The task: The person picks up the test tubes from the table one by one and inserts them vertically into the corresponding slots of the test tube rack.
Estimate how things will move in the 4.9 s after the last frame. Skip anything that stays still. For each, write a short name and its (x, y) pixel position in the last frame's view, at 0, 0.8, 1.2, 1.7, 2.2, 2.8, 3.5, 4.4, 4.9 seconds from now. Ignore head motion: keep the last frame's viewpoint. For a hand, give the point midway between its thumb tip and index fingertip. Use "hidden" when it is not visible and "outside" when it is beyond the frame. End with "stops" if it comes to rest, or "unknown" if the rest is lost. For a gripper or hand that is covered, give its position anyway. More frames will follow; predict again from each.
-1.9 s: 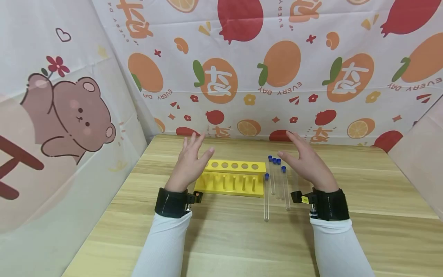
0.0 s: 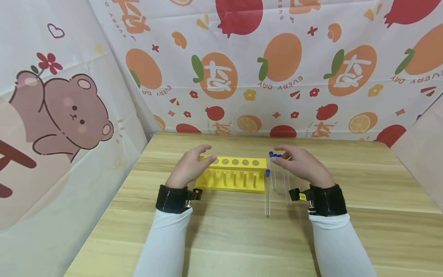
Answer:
right hand: (261, 155) (255, 168) (254, 173) (252, 178) (253, 180) (253, 180) (253, 182) stops

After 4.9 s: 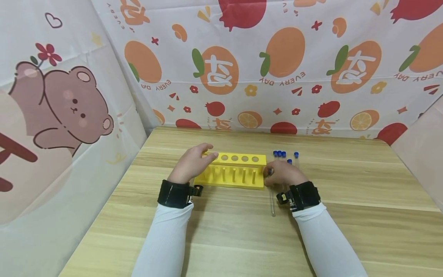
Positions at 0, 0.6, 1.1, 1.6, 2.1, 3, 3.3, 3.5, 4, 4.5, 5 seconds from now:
clear test tube with blue cap: (271, 192) (275, 181) (279, 164) (281, 151) (279, 144) (276, 137) (271, 140) (269, 141) (267, 142) (265, 143) (261, 146)
right hand: (253, 181) (256, 168) (263, 152) (267, 139) (270, 132) (265, 132) (262, 134) (260, 135) (257, 135) (254, 137) (249, 139)

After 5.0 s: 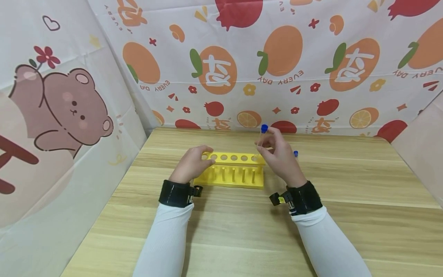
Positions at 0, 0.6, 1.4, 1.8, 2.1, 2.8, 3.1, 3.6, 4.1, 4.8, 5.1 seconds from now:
clear test tube with blue cap: (260, 145) (256, 151) (255, 157) (254, 158) (254, 157) (259, 156) (260, 156) (260, 155) (261, 155) (260, 157) (261, 161)
right hand: (248, 138) (243, 142) (242, 149) (241, 151) (241, 150) (246, 149) (246, 149) (247, 150) (248, 151) (247, 152) (249, 156)

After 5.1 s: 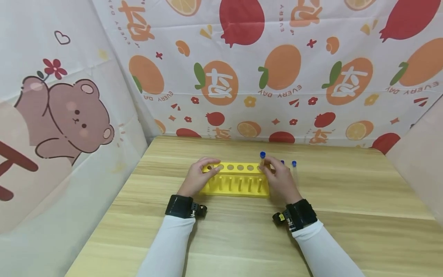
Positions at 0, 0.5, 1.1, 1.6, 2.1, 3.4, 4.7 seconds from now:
right hand: (249, 165) (249, 163) (248, 164) (248, 165) (248, 165) (281, 165) (282, 177)

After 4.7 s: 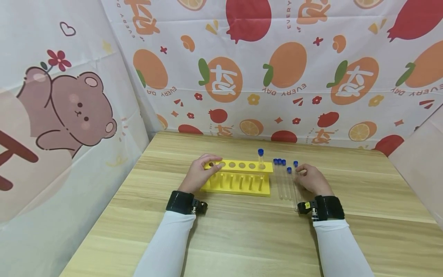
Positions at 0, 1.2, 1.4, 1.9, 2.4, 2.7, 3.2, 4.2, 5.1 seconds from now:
clear test tube with blue cap: (298, 182) (301, 178) (303, 176) (302, 165) (294, 154) (291, 146) (285, 140) (271, 136) (257, 143)
right hand: (284, 176) (287, 173) (289, 169) (290, 157) (286, 143) (282, 137) (279, 130) (265, 129) (247, 138)

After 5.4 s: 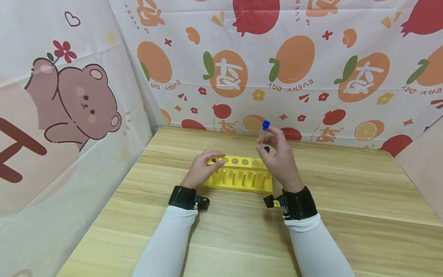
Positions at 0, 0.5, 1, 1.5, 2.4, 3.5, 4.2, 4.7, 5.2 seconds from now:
clear test tube with blue cap: (260, 143) (258, 146) (261, 145) (261, 144) (260, 146) (258, 148) (257, 154) (256, 156) (255, 159)
right hand: (248, 137) (246, 140) (252, 139) (251, 138) (249, 141) (247, 144) (246, 148) (245, 150) (244, 152)

